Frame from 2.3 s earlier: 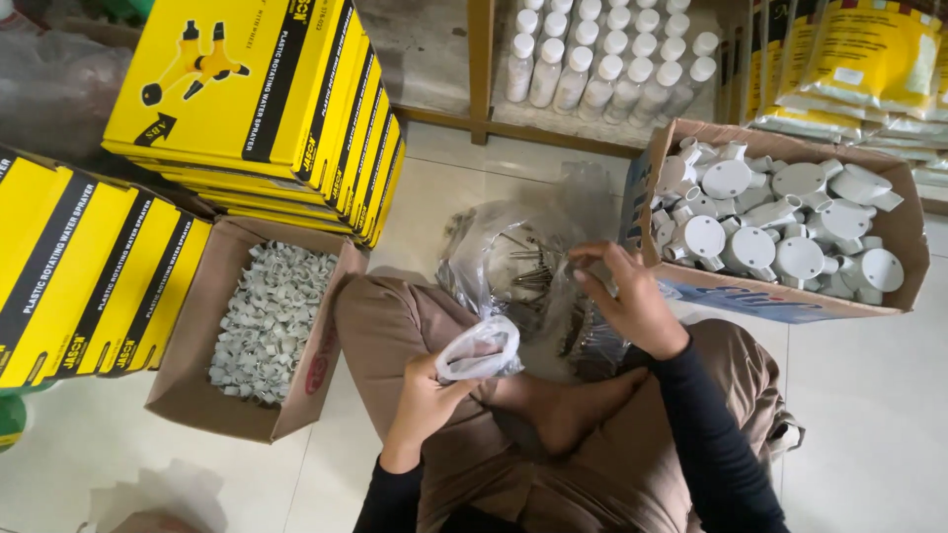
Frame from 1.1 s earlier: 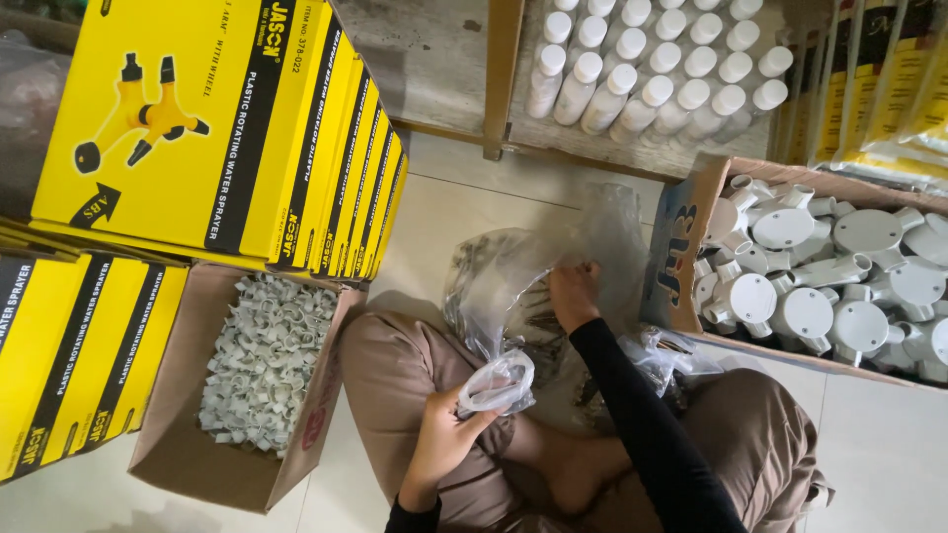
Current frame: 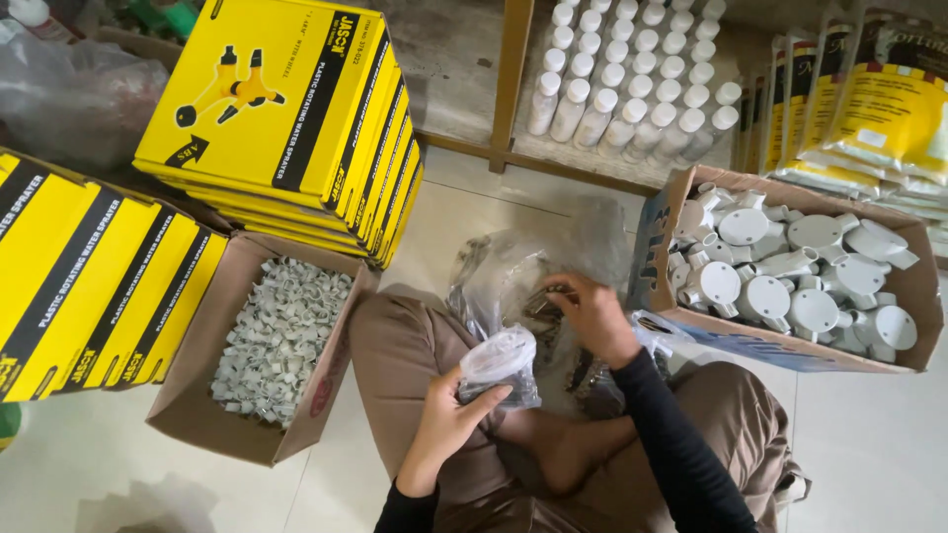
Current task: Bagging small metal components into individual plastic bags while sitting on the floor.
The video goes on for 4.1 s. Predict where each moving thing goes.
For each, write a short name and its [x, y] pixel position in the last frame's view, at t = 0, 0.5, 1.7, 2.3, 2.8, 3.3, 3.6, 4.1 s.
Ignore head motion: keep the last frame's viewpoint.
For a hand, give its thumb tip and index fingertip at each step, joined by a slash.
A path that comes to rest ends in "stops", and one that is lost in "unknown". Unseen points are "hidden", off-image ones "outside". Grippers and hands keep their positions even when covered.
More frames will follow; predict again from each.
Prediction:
small clear plastic bag with rolled rim: [499, 369] [555, 441] [565, 456] [540, 436] [534, 324] [522, 314] [519, 311] [506, 339]
bunch of metal nails: [554, 292] [586, 420] hidden hidden hidden hidden hidden hidden
bunch of metal nails: hidden hidden hidden hidden hidden hidden [504, 267] [548, 289]
left hand: [506, 388]/[500, 360] [536, 431]/[552, 415] [552, 434]/[569, 419] [531, 446]/[544, 421] [533, 330]/[510, 283] [518, 313]/[470, 276] [512, 313]/[471, 282] [503, 320]/[511, 319]
right hand: [552, 299]/[550, 281] [611, 410]/[595, 400] [591, 449]/[565, 442] [608, 413]/[588, 373] [513, 254]/[498, 247] [496, 275]/[511, 275] [498, 266]/[507, 271] [566, 292]/[562, 286]

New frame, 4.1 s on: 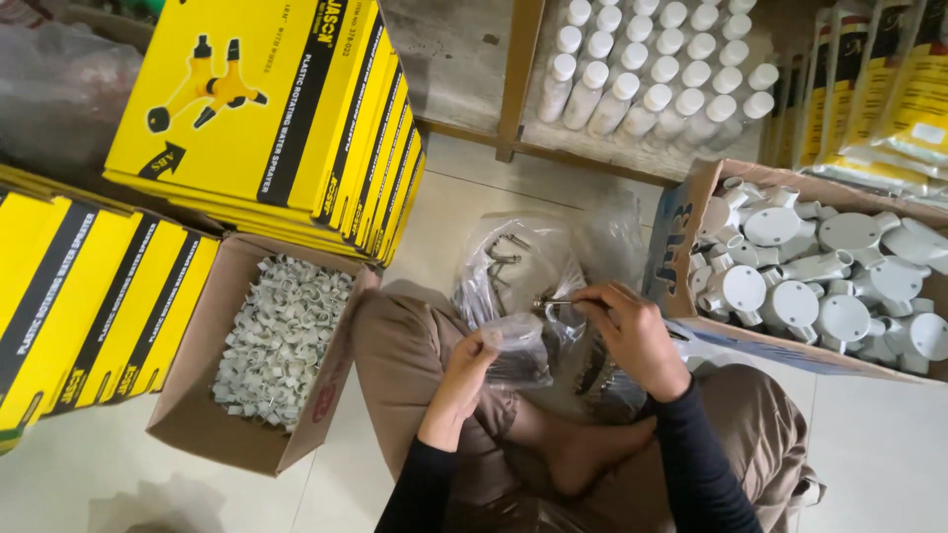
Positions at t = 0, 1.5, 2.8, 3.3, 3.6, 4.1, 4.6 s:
small clear plastic bag with rolled rim: [514, 351] [567, 440] [506, 372] [496, 369] [517, 404] [564, 448] [564, 454]
bunch of metal nails: hidden hidden hidden [551, 270] [609, 299] [577, 470] [578, 450]
left hand: [511, 332]/[519, 328] [563, 415]/[571, 403] [505, 376]/[514, 359] [488, 368]/[502, 344] [500, 372]/[516, 368] [551, 425]/[564, 412] [546, 431]/[565, 411]
right hand: [579, 305]/[574, 298] [582, 432]/[586, 444] [519, 257]/[525, 244] [538, 283]/[534, 244] [591, 318]/[598, 274] [577, 481]/[540, 455] [569, 471]/[556, 436]

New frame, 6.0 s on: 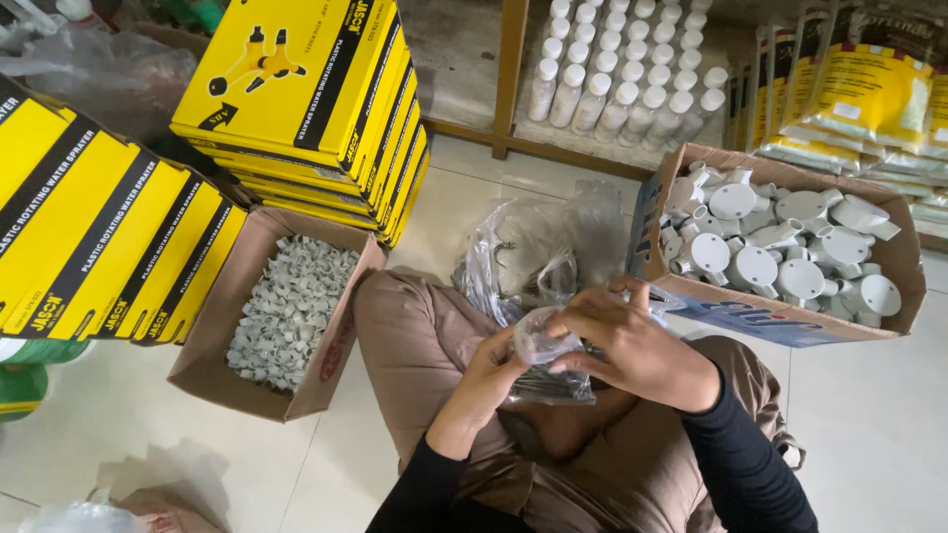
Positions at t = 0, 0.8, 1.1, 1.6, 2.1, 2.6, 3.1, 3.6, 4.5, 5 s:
small clear plastic bag with rolled rim: [548, 363] [526, 330] [545, 333] [545, 344] [550, 337] [549, 328] [564, 340] [564, 332] [556, 336] [566, 334]
left hand: [541, 343]/[553, 319] [514, 324]/[512, 308] [527, 330]/[527, 316] [531, 341]/[532, 323] [532, 325]/[530, 309] [544, 329]/[533, 310] [555, 339]/[547, 317] [555, 332]/[543, 316] [535, 322]/[534, 314] [549, 327]/[547, 303]
right hand: [553, 361]/[549, 332] [538, 355]/[537, 332] [562, 343]/[557, 341] [579, 350]/[572, 338] [560, 347]/[570, 324] [568, 340]/[569, 339] [588, 341]/[591, 333] [579, 340]/[583, 333] [579, 338]/[580, 344] [592, 328]/[581, 331]

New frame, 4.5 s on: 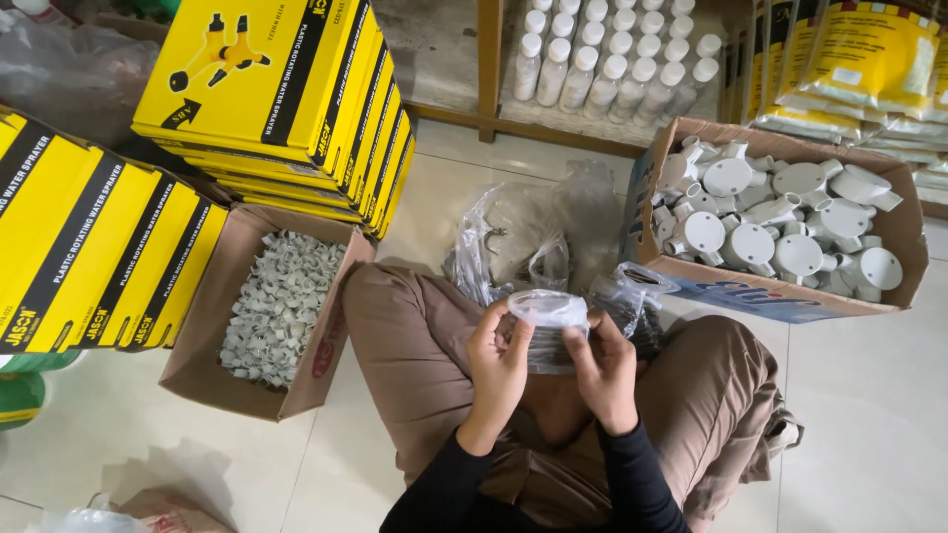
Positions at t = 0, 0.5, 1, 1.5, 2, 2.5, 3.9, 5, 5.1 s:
small clear plastic bag with rolled rim: [548, 327] [558, 325] [558, 323] [564, 325] [571, 320] [557, 303] [544, 341] [515, 335] [516, 348]
left hand: [525, 314]/[524, 305] [539, 320]/[536, 295] [540, 318]/[538, 282] [544, 321]/[542, 295] [557, 325]/[548, 284] [547, 321]/[521, 273] [537, 336]/[534, 307] [511, 339]/[508, 332] [507, 348]/[506, 337]
right hand: [572, 327]/[573, 333] [584, 318]/[573, 322] [580, 320]/[571, 317] [586, 317]/[578, 313] [599, 302]/[588, 303] [562, 307]/[564, 305] [558, 334]/[559, 328] [541, 311]/[539, 306] [555, 286]/[557, 290]

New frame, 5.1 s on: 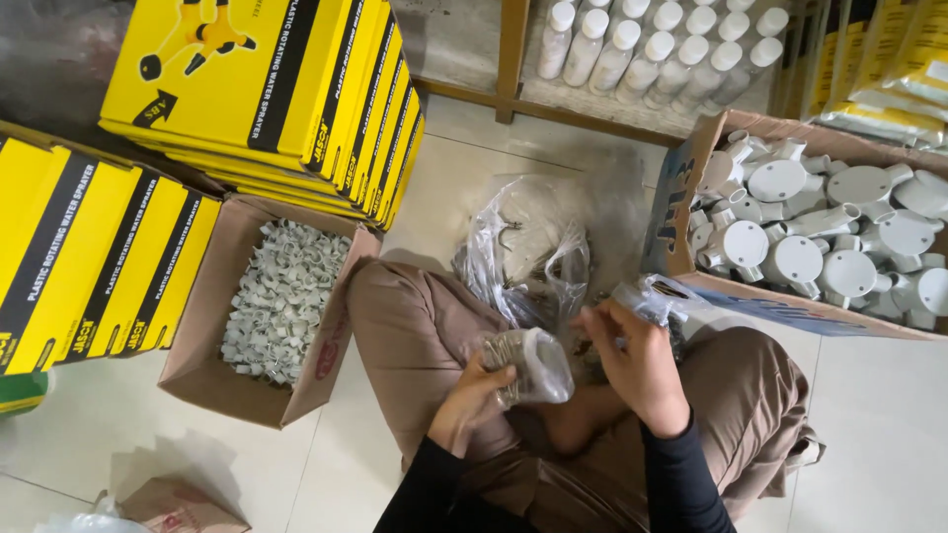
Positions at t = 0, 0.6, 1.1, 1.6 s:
small clear plastic bag with rolled rim: [529, 366] [470, 288] [467, 266] [455, 265]
large clear plastic bag of metal nails: [526, 250] [518, 244] [518, 238] [514, 235]
left hand: [520, 367]/[518, 351] [471, 283]/[472, 264] [464, 266]/[461, 230] [444, 258]/[456, 226]
right hand: [579, 319]/[579, 320] [462, 283]/[456, 265] [510, 227]/[524, 227] [493, 230]/[495, 233]

